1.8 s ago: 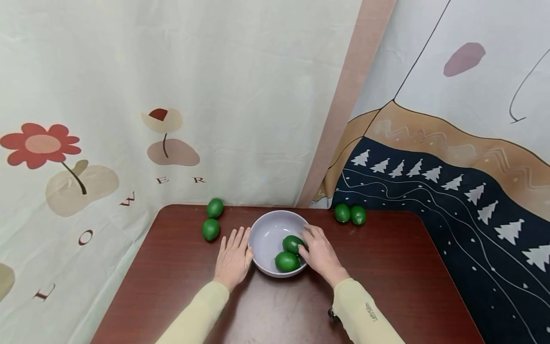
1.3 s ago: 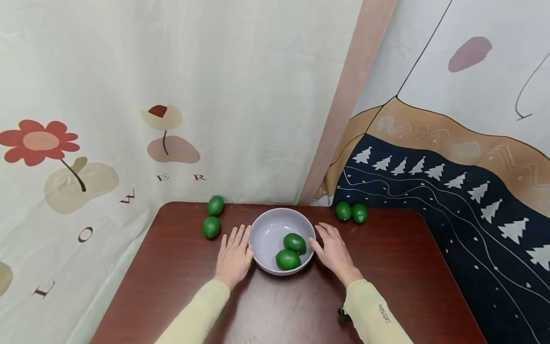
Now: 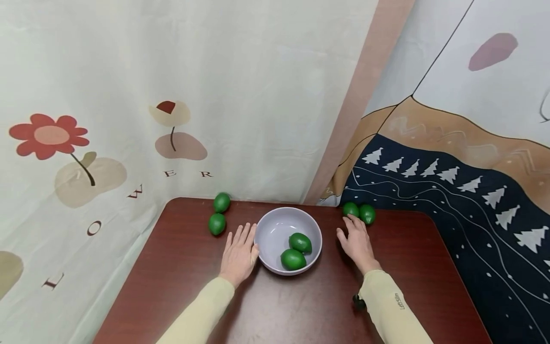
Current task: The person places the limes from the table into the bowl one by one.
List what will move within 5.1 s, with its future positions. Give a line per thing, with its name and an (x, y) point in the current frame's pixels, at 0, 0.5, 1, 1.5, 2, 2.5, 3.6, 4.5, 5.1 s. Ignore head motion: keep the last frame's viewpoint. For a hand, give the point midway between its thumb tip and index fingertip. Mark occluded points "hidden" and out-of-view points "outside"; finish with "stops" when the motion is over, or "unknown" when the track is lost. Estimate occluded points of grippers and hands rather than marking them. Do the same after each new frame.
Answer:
green lime: (351, 210) (351, 210) (349, 211) (347, 211) (346, 211) (346, 212) (345, 220) (343, 226) (342, 230)
right hand: (334, 223) (340, 216) (341, 212) (338, 212) (339, 213) (338, 213) (340, 221) (337, 227) (336, 231)

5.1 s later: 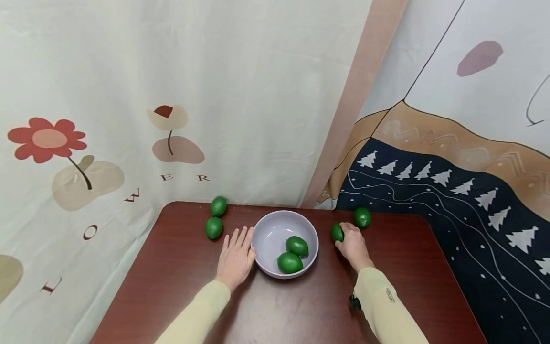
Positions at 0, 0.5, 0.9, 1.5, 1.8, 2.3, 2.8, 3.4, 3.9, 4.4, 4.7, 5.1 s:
green lime: (339, 232) (337, 236) (336, 239) (334, 245) (334, 246) (336, 246) (333, 244) (331, 239) (328, 234) (321, 232) (318, 232) (316, 233)
right hand: (332, 233) (331, 236) (330, 240) (328, 245) (328, 247) (329, 246) (325, 243) (323, 238) (321, 236) (314, 234) (312, 234) (309, 234)

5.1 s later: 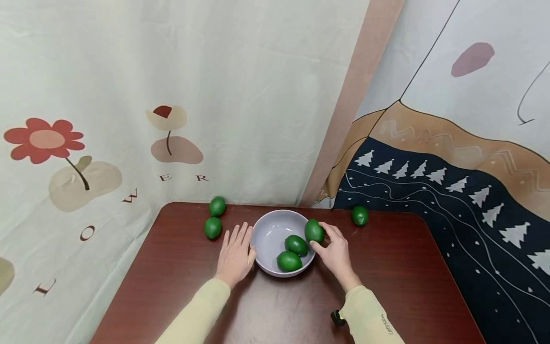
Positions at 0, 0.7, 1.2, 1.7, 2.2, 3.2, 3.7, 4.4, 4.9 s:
green lime: (315, 231) (312, 231) (311, 230) (308, 229) (307, 231) (304, 232) (302, 233) (301, 237) (299, 239)
green lime: (297, 246) (297, 246) (297, 246) (297, 246) (297, 246) (292, 246) (289, 247) (285, 246) (282, 244)
green lime: (290, 262) (290, 262) (290, 262) (290, 262) (290, 262) (286, 263) (283, 263) (277, 262) (277, 261)
right hand: (308, 232) (305, 233) (304, 230) (301, 230) (298, 231) (295, 233) (294, 234) (293, 238) (292, 240)

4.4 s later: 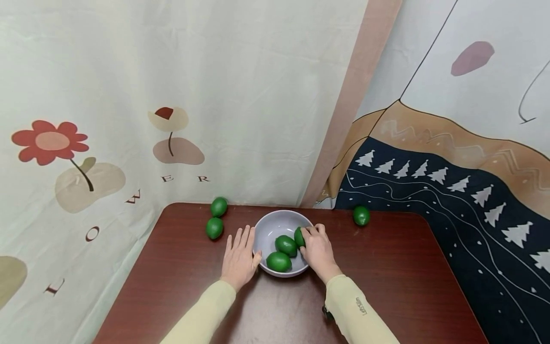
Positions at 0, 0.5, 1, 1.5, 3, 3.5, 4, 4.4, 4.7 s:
right hand: (294, 238) (293, 241) (293, 240) (295, 244) (322, 237) (338, 231) (346, 226) (350, 222) (352, 220)

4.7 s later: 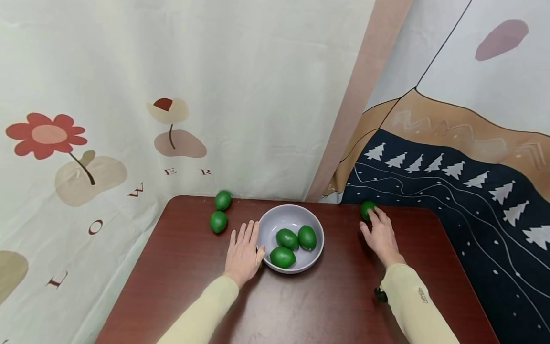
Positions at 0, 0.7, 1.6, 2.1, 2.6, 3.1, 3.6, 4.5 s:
green lime: (368, 210) (368, 210) (363, 212) (362, 214) (362, 216) (362, 217) (361, 221) (359, 226)
right hand: (359, 216) (360, 211) (356, 212) (355, 213) (355, 214) (354, 216) (353, 219) (351, 225)

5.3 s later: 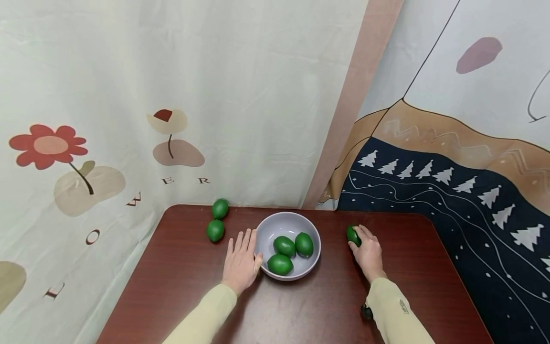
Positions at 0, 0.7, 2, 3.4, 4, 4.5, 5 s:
green lime: (353, 235) (352, 239) (351, 240) (341, 237) (335, 238) (330, 239) (328, 240)
right hand: (345, 235) (345, 238) (343, 238) (332, 237) (325, 238) (322, 238) (319, 240)

